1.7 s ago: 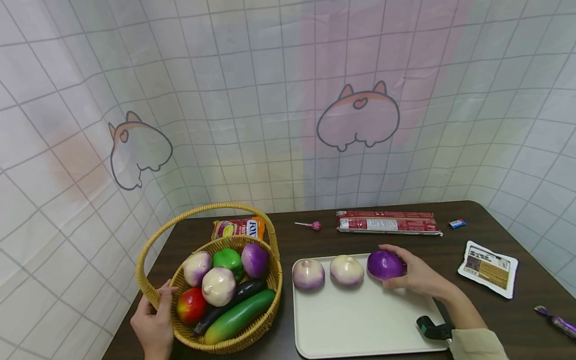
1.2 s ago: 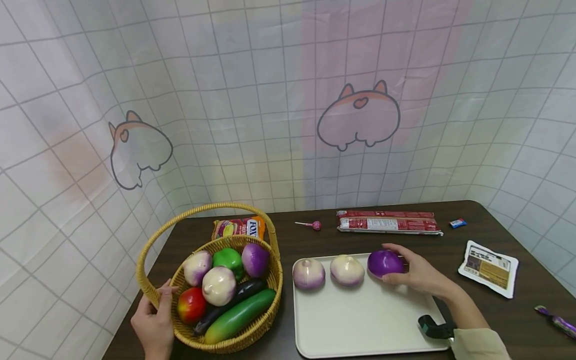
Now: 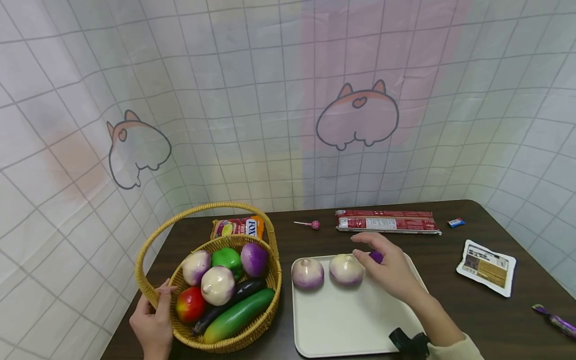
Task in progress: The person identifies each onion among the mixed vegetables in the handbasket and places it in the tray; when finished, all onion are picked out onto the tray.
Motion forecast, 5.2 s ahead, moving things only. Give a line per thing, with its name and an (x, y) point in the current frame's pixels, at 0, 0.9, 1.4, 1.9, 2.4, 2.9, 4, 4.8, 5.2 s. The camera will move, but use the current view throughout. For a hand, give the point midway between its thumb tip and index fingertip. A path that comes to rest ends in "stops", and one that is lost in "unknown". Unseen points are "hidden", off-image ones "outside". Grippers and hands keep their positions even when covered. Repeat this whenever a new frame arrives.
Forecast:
white onion: (218, 285) (218, 285) (218, 285) (218, 285) (218, 285) (216, 287) (222, 290) (251, 297) (266, 295)
right hand: (350, 244) (270, 284) (243, 285) (231, 280) (223, 273) (214, 279) (220, 284) (249, 287) (263, 284)

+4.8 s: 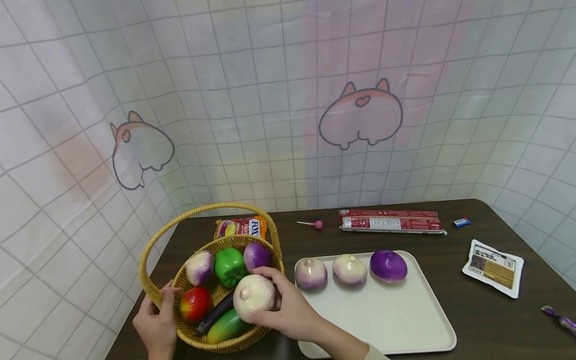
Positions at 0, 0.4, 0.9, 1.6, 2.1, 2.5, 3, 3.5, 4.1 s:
white onion: (254, 298) (269, 296) (298, 305) (326, 308) (328, 312) (326, 314) (322, 317) (321, 313) (316, 313)
right hand: (252, 287) (266, 285) (295, 293) (324, 298) (326, 301) (323, 303) stops

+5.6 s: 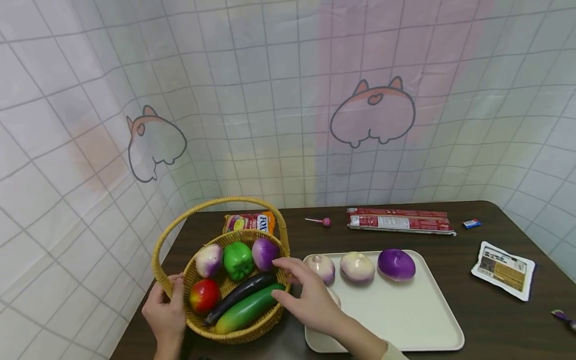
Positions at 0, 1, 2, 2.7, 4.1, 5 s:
purple onion: (265, 254) (258, 252) (252, 251) (250, 254) (248, 264) (263, 281)
right hand: (272, 272) (250, 246) (248, 249) (248, 251) (244, 258) (253, 274)

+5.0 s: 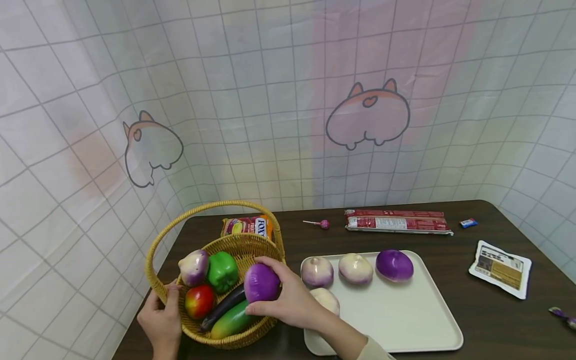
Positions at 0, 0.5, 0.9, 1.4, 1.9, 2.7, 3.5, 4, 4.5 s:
purple onion: (261, 284) (286, 280) (304, 277) (330, 280) (353, 284) (367, 295) (363, 305) stops
right hand: (251, 277) (277, 269) (297, 267) (322, 271) (345, 274) (359, 286) (355, 299) stops

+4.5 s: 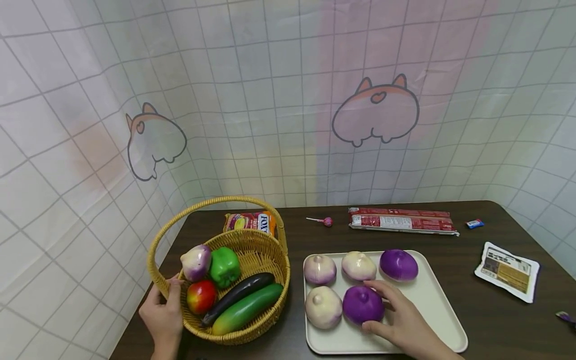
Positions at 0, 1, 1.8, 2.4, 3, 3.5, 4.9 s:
right hand: (358, 297) (367, 280) (274, 287) (238, 269) (219, 261) (208, 260) (195, 259)

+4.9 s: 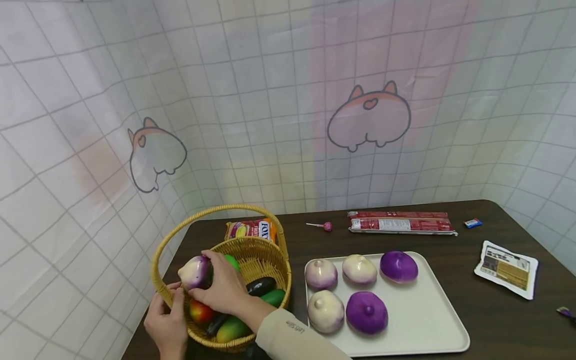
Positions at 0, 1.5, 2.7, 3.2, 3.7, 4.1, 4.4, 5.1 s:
white and purple onion: (195, 274) (210, 288) (244, 302) (275, 293) (318, 286) (350, 280) (366, 282) (405, 281)
right hand: (198, 267) (209, 278) (244, 293) (272, 284) (310, 279) (342, 272) (357, 273) (397, 273)

